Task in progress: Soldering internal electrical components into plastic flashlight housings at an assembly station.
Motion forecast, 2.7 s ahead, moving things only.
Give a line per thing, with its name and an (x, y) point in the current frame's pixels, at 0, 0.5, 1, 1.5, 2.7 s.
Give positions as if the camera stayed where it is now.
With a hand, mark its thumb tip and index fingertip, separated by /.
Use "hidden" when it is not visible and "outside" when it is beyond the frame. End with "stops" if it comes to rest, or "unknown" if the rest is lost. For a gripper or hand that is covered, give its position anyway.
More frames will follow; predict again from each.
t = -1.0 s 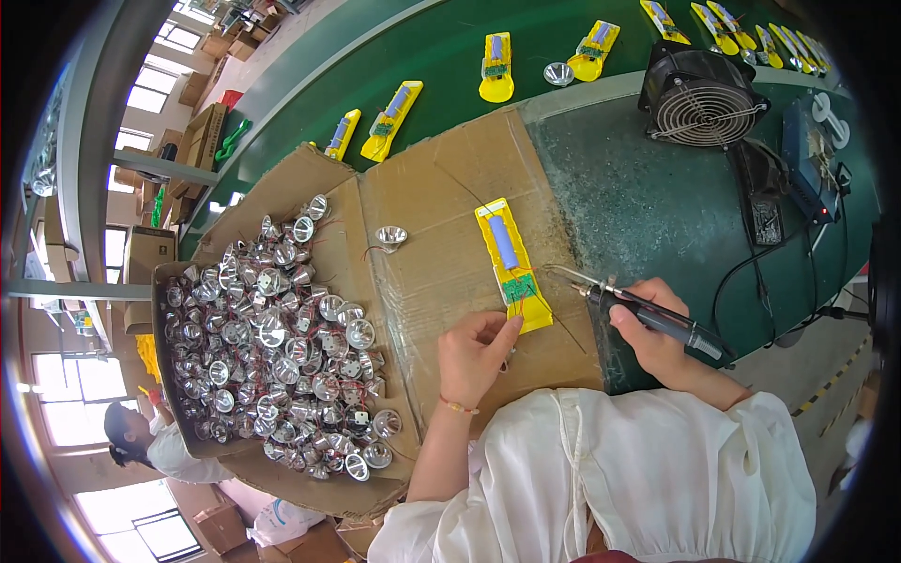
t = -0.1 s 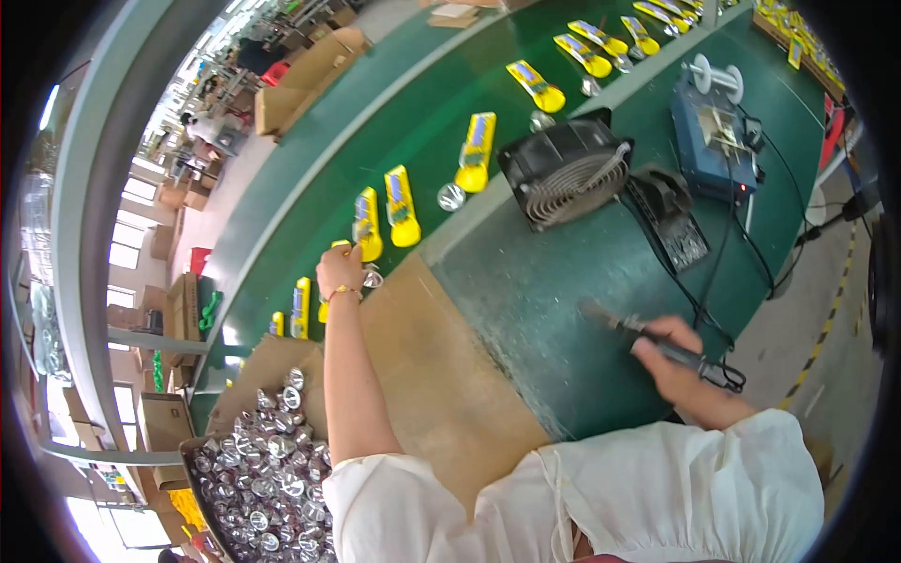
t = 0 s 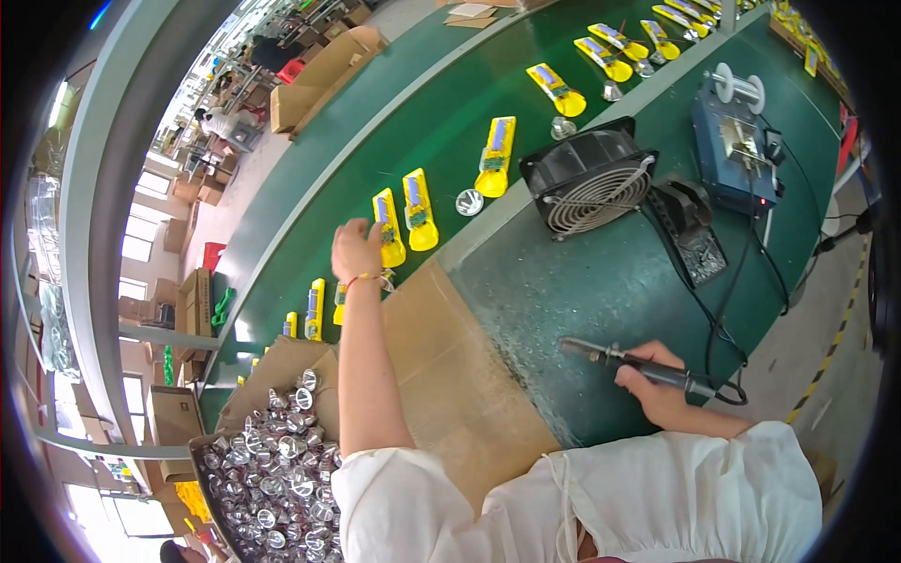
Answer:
soldering iron: (648, 369) (639, 364) (632, 381) (618, 402) (570, 417)
yellow flashlight housing: (418, 210) (441, 317) (462, 396) stops
left hand: (384, 226)/(368, 226) (441, 346)/(440, 352) (359, 403)/(351, 399) (367, 403)/(360, 397) (471, 423)/(474, 427)
right hand: (622, 367)/(630, 356) (620, 367)/(626, 357) (612, 382)/(617, 371) (587, 406)/(594, 394) (531, 421)/(540, 414)

